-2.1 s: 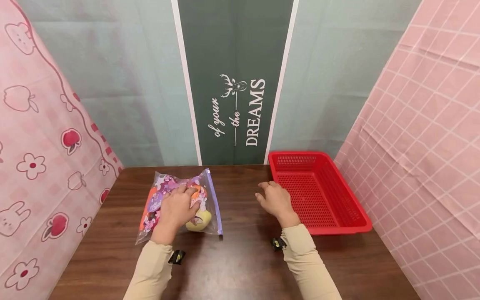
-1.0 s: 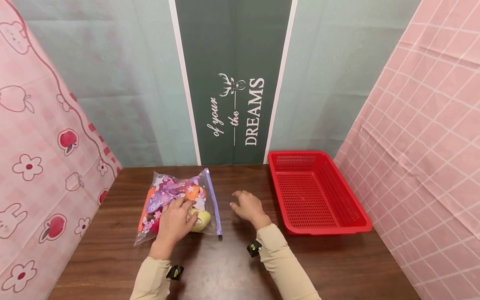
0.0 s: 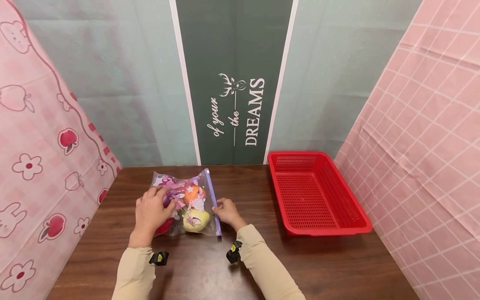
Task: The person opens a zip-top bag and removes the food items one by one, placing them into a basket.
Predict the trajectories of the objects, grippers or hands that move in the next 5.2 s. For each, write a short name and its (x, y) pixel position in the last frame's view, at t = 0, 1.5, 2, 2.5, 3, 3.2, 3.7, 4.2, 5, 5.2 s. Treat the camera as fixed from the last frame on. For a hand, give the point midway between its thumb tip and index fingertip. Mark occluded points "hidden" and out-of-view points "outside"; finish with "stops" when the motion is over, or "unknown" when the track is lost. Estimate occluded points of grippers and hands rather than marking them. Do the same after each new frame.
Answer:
clear printed zip-top bag with purple zipper: (182, 206) (185, 206) (194, 207) (204, 205) (212, 202) (216, 201) (219, 204) (220, 204) (207, 200) (201, 200)
orange: (192, 193) (186, 191) (188, 191) (193, 193) (201, 199) (208, 200) (213, 202) (217, 203) (210, 199) (205, 198)
pale yellow pear: (196, 219) (197, 214) (203, 212) (216, 210) (229, 205) (237, 201) (241, 200) (242, 197) (232, 192) (225, 190)
left hand: (174, 197) (171, 189) (171, 183) (173, 179) (177, 179) (178, 180) (180, 183) (181, 185) (169, 185) (165, 186)
right hand: (218, 208) (217, 192) (220, 185) (221, 178) (224, 174) (227, 174) (232, 175) (237, 175) (230, 168) (227, 170)

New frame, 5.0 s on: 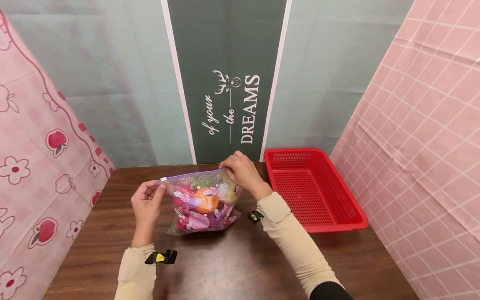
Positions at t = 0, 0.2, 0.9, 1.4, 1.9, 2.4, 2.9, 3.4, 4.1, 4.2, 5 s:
clear printed zip-top bag with purple zipper: (203, 201) (197, 200) (202, 212) (201, 214) (202, 217) (202, 218) (202, 219) (201, 217) stops
left hand: (164, 186) (159, 187) (180, 204) (185, 206) (180, 205) (177, 208) (177, 211) (175, 212) stops
right hand: (226, 168) (223, 169) (233, 179) (218, 188) (191, 199) (183, 204) (184, 204) (191, 200) (200, 196) (201, 195) (211, 189)

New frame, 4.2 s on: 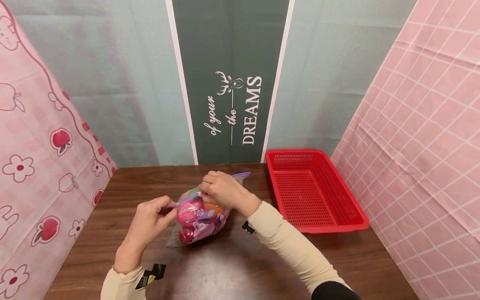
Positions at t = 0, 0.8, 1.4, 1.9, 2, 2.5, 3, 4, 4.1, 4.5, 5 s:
left hand: (177, 213) (177, 214) (177, 214) (179, 215) (180, 216) (179, 217) (179, 220) (182, 210) (186, 207) (201, 201) (201, 201)
right hand: (204, 194) (213, 189) (224, 184) (234, 182) (237, 181) (246, 179) (255, 178) (250, 188) (247, 193) (244, 190) (234, 186)

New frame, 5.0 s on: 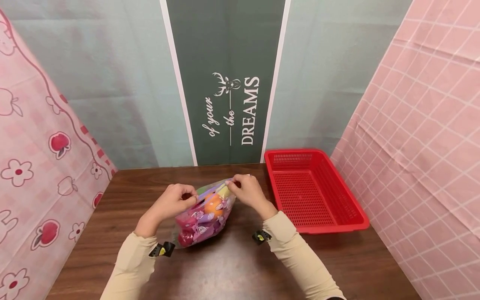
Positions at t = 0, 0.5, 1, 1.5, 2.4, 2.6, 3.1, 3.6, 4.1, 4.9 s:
orange: (213, 205) (213, 205) (213, 205) (213, 205) (213, 205) (213, 205) (213, 205) (213, 205) (224, 211) (228, 205)
left hand: (199, 202) (200, 201) (191, 193) (190, 196) (198, 198) (198, 198) (200, 197) (200, 196) (202, 196) (205, 196)
right hand: (232, 187) (231, 190) (239, 197) (251, 206) (250, 191) (243, 187) (224, 195) (219, 205) (225, 211) (225, 208)

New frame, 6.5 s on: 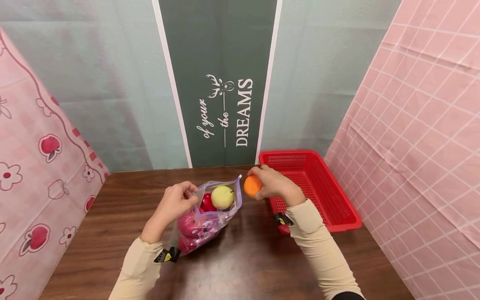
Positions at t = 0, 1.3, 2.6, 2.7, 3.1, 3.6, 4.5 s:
orange: (253, 186) (287, 192) (290, 206) stops
right hand: (258, 189) (293, 193) (270, 190) (266, 190) (253, 189) (240, 190) (226, 198)

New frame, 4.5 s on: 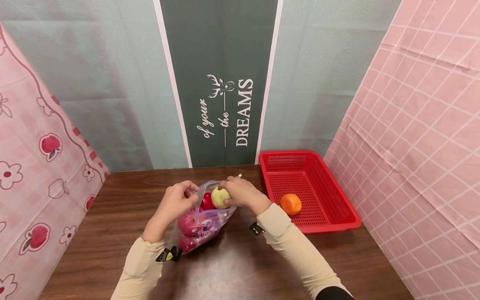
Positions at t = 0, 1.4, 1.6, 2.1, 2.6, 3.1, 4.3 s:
clear printed zip-top bag with purple zipper: (206, 217) (206, 219) (207, 220) (210, 222) (214, 221) stops
pale yellow pear: (221, 197) (222, 202) (222, 203) (224, 206) (224, 204) (226, 205) (232, 203)
left hand: (199, 196) (204, 201) (204, 202) (207, 206) (210, 209) (212, 212) (215, 212)
right hand: (226, 197) (223, 204) (224, 205) (225, 208) (226, 204) (232, 210) (233, 205)

